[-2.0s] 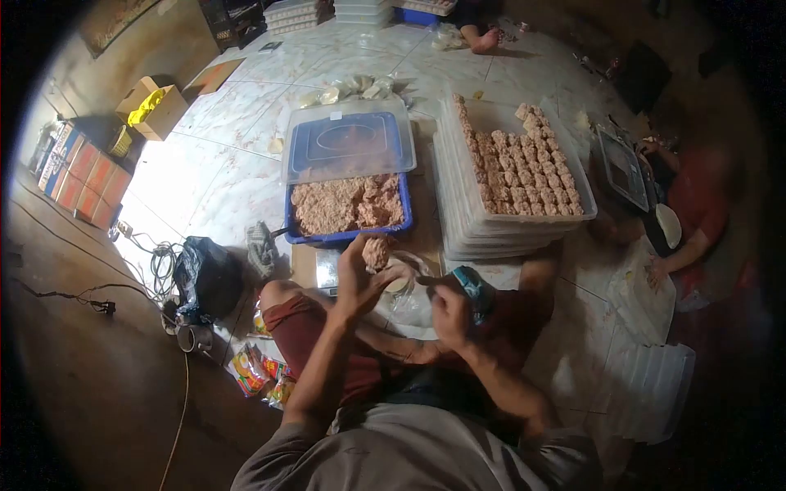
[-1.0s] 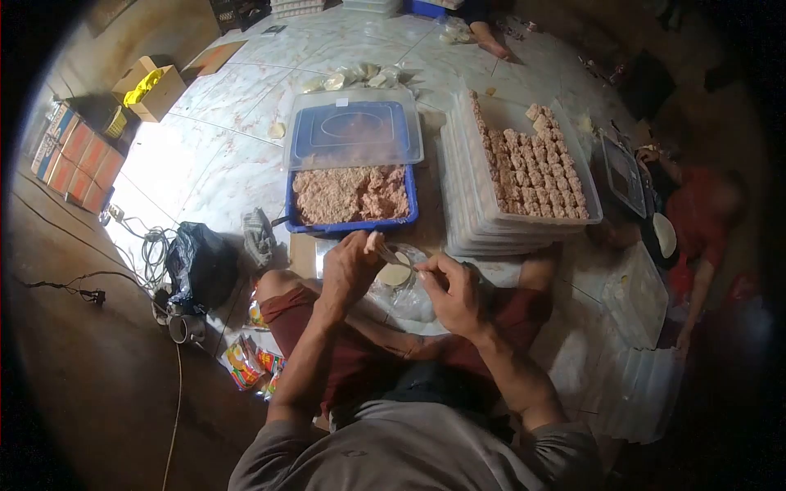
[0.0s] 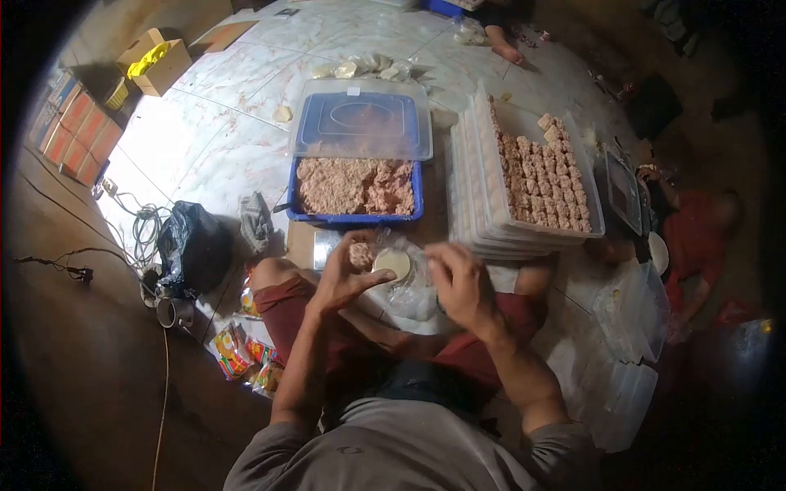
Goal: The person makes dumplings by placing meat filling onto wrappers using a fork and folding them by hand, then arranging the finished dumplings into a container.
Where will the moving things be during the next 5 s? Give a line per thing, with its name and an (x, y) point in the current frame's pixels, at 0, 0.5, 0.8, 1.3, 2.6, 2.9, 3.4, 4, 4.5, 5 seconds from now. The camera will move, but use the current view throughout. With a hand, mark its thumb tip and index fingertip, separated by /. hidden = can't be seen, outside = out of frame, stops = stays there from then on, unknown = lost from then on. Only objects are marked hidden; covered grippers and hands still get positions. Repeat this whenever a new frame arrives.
metal fork: (411, 249) (407, 205) (389, 246) (404, 269) (558, 305) (536, 275) (471, 236) (396, 196) (398, 228) (408, 266)
meat dumpling: (361, 255) (348, 264) (355, 254) (376, 258) (549, 136) (544, 141) (544, 141) hidden hidden hidden
meat dumpling: hidden hidden hidden hidden hidden hidden hidden (396, 254) (365, 218) (372, 255)
left hand: (389, 272)/(376, 253) (373, 274)/(360, 260) (382, 263)/(369, 252) (395, 268)/(382, 255) (552, 137)/(543, 134) (562, 112)/(546, 113) (392, 274)/(390, 261) (392, 261)/(388, 256) (323, 206)/(375, 199) (338, 229)/(379, 226)
right hand: (435, 260)/(431, 253) (420, 203)/(417, 204) (417, 253)/(413, 249) (433, 280)/(431, 275) (566, 320)/(564, 314) (547, 299)/(544, 295) (409, 188)/(408, 188) (402, 195)/(398, 193) (415, 233)/(409, 226) (441, 283)/(433, 277)

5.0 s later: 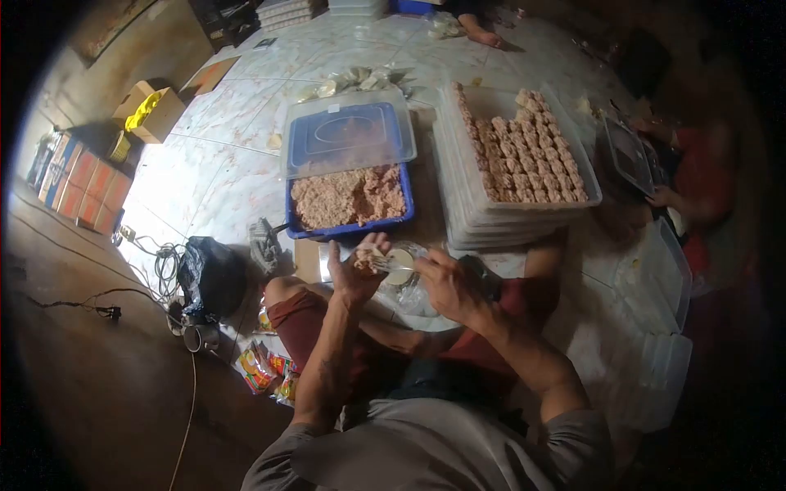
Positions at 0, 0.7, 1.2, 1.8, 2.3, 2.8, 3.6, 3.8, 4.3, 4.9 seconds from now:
metal fork: (395, 265) (426, 250) (427, 268) (424, 270) (410, 264) (417, 258) (399, 213) (391, 202) (372, 216) (366, 243)
meat dumpling: (367, 260) (413, 277) (390, 243) (377, 243) (341, 259) (336, 247) (341, 266) (348, 274) (339, 253) (335, 252)
left hand: (331, 240)/(370, 231) (400, 252)/(421, 248) (418, 248)/(407, 244) (410, 256)/(385, 245) (375, 259)/(353, 242) (372, 262)/(349, 238) (365, 272)/(355, 263) (370, 281)/(359, 275) (363, 255)/(351, 252) (361, 256)/(347, 244)
right hand: (431, 277)/(422, 272) (429, 275)/(422, 271) (441, 280)/(428, 270) (436, 284)/(426, 277) (418, 283)/(408, 277) (424, 282)/(416, 276) (423, 218)/(421, 214) (402, 204)/(401, 201) (382, 209)/(386, 212) (384, 241)/(387, 242)

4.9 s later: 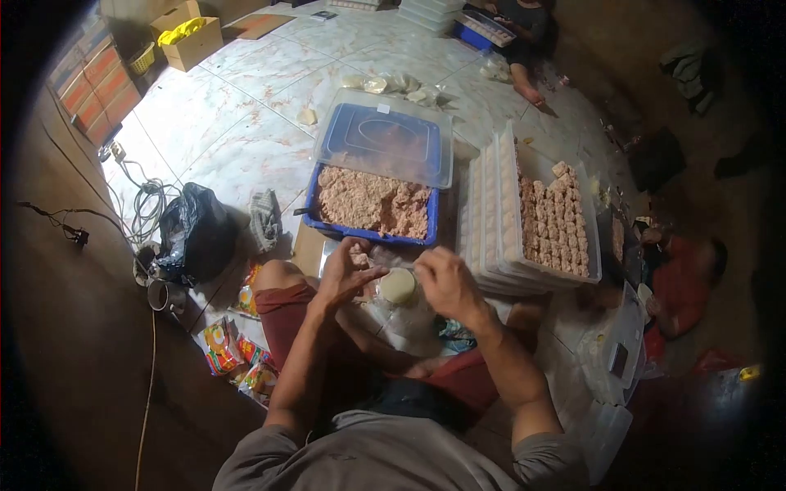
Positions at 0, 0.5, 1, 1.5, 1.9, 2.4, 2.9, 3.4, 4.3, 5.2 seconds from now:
metal fork: (403, 260) (386, 227) (383, 253) (413, 277) (424, 277) (449, 273) (551, 295) (570, 360) hidden (466, 196)
meat dumpling: (360, 257) (352, 268) (359, 246) (384, 264) (394, 266) (403, 266) (505, 234) (560, 174) hidden hidden
left hand: (386, 270)/(374, 252) (374, 277)/(362, 265) (384, 251)/(370, 248) (395, 277)/(387, 254) (404, 278)/(401, 258) (421, 278)/(419, 253) (516, 257)/(510, 228) (566, 172)/(557, 169) (400, 252)/(391, 247) (401, 291)/(403, 280)
right hand: (423, 264)/(423, 265) (403, 224)/(404, 226) (410, 274)/(403, 265) (438, 292)/(430, 285) (448, 294)/(445, 291) (466, 295)/(464, 293) (555, 311)/(557, 307) (572, 368)/(569, 366) (473, 270)/(472, 265) (421, 207)/(417, 206)

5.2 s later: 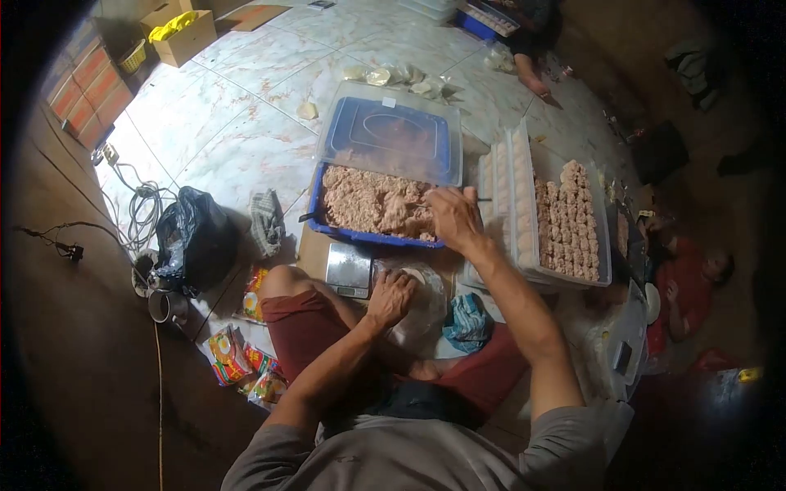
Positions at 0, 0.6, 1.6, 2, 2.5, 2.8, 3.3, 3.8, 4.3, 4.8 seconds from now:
metal fork: (481, 200) (447, 219) (467, 297) (446, 290) (444, 304) (456, 291) (465, 292) (454, 315) (440, 322) (444, 309)
meat dumpling: (408, 279) (401, 275) (411, 284) (411, 286) (412, 291) (426, 300) (419, 287) (428, 287) stops
left hand: (411, 295)/(413, 283) (405, 275)/(404, 266) (374, 249)/(429, 258) (376, 258)/(425, 256) (366, 266)/(414, 269) (407, 278)/(426, 272) (433, 310)/(428, 271) (457, 302)/(439, 278) (457, 301)/(439, 272) (463, 299)/(447, 280)
right hand: (434, 211)/(429, 210) (454, 222)/(452, 222) (474, 322)/(465, 315) (460, 308)/(454, 297) (464, 326)/(460, 322) (456, 311)/(454, 303) (464, 309)/(456, 298) (455, 325)/(450, 316) (447, 331)/(439, 327) (452, 326)/(448, 320)

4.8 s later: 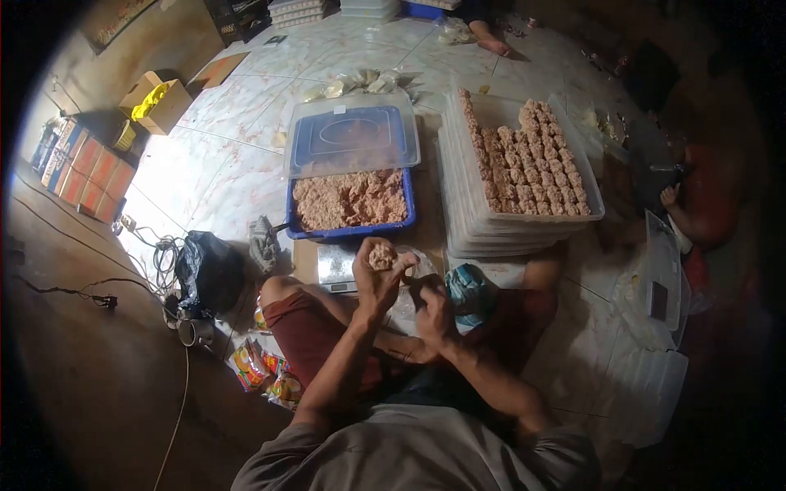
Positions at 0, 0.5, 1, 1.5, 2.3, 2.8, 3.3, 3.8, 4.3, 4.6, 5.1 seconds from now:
metal fork: (411, 281) (420, 282) (405, 279) (395, 241) (391, 285) (403, 237) (400, 284) (406, 282) (414, 280) (436, 254) (523, 293)
meat dumpling: (381, 258) (363, 257) (382, 262) (351, 270) (376, 275) (349, 277) (383, 276) (384, 268) (374, 272) (396, 243) (510, 97)
left hand: (416, 266)/(396, 251) (403, 274)/(382, 248) (393, 269)/(379, 255) (380, 287)/(366, 264) (393, 289)/(381, 272) (377, 294)/(363, 271) (391, 289)/(386, 269) (404, 281)/(392, 267) (400, 285)/(388, 264) (412, 256)/(400, 237) (522, 106)/(511, 103)
right hand: (424, 297)/(418, 291) (426, 305)/(423, 307) (432, 288)/(426, 280) (396, 245)/(394, 247) (423, 295)/(422, 290) (409, 251)/(409, 256) (429, 290)/(426, 284) (433, 292)/(432, 287) (441, 283)/(440, 279) (469, 273)/(471, 269) (533, 303)/(533, 301)

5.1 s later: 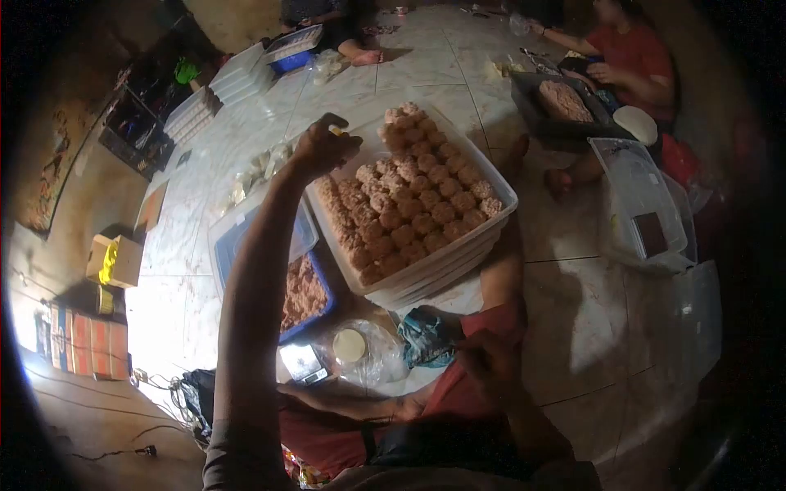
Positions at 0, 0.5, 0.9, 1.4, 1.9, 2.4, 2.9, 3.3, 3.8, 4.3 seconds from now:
metal fork: (445, 347) (468, 336) (339, 351) (326, 301) (317, 264) (302, 314) (316, 339) (330, 345) (327, 356) (323, 342)
meat dumpling: (340, 137) (388, 135) hidden hidden hidden hidden hidden hidden hidden hidden
round dumpling wrapper: (349, 345) (349, 345) (349, 345) (344, 340) (345, 339) (326, 362) (316, 370) (318, 384) (320, 378) (266, 404)
lump of meat filling: hidden hidden hidden hidden hidden (290, 316) (298, 333) (311, 334) (308, 338) (306, 341)
left hand: (356, 139)/(348, 141) (390, 130)/(374, 137) (264, 285)/(271, 297) (351, 356)/(353, 348) (352, 355)/(353, 347) (320, 358)/(316, 359) (305, 362)/(308, 360) (306, 369)/(320, 367) (308, 392)/(315, 377) (251, 398)/(256, 391)
right hand: (460, 354)/(460, 351) (485, 344)/(484, 339) (368, 358)/(363, 348) (292, 297)/(294, 297) (292, 285)/(289, 285) (307, 313)/(306, 307) (326, 347)/(326, 340) (340, 355)/(341, 347) (332, 370)/(330, 362) (330, 350)/(335, 344)

